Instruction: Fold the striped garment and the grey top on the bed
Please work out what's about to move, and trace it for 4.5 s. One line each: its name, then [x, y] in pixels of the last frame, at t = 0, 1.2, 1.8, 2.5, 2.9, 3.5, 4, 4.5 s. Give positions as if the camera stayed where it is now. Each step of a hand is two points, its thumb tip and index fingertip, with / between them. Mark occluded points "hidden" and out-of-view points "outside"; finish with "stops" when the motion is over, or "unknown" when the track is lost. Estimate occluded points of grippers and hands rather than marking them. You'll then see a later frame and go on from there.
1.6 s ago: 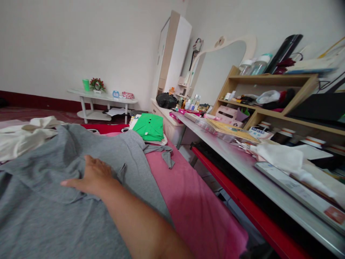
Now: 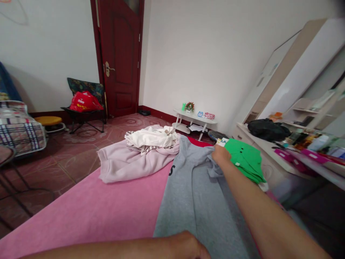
grey long-sleeved top with black lettering: [199, 201] [200, 213] [198, 239] [204, 223] [195, 212] [196, 198] [199, 198] [198, 200]
left hand: outside [191, 195]/[188, 179] [190, 198]/[187, 181] [191, 198]/[189, 182] [187, 173]/[186, 165] [181, 148]/[184, 143] [180, 153]/[184, 148] [181, 153]/[186, 150]
right hand: [214, 151]/[211, 149] [194, 154]/[192, 150] outside outside [191, 191]/[190, 191] [219, 180]/[227, 172] [247, 171]/[246, 176] unknown

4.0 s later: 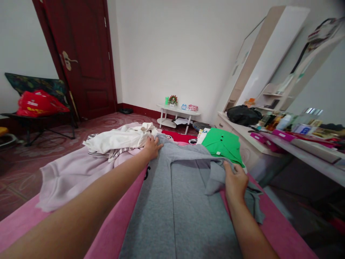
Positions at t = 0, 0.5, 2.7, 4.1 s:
grey long-sleeved top with black lettering: [181, 199] [181, 200] [184, 199] [182, 217]
left hand: [158, 151]/[163, 145] [160, 152]/[165, 148] [158, 144]/[163, 135] [175, 180]/[177, 174]

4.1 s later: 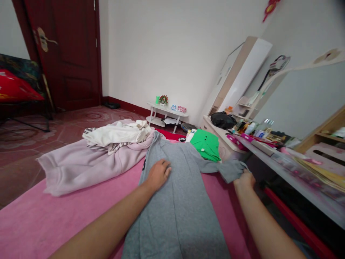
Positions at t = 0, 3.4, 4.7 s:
grey long-sleeved top with black lettering: [175, 196] [160, 182] [163, 179]
left hand: [171, 168]/[172, 164] [127, 143]/[131, 143] [194, 215]/[195, 222]
right hand: [243, 163]/[244, 162] [164, 151]/[167, 146] [178, 144]/[176, 143]

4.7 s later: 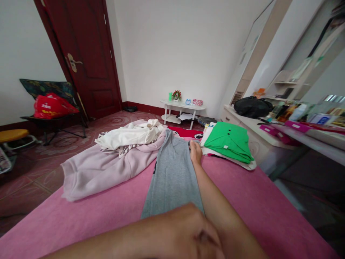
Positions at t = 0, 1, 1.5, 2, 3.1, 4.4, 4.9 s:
grey long-sleeved top with black lettering: [174, 187] [178, 225] outside [174, 258] [187, 215] [179, 196] [179, 196]
left hand: [216, 252]/outside [190, 216]/[194, 192] unknown
right hand: [192, 142]/[191, 142] [197, 180]/[197, 162] unknown

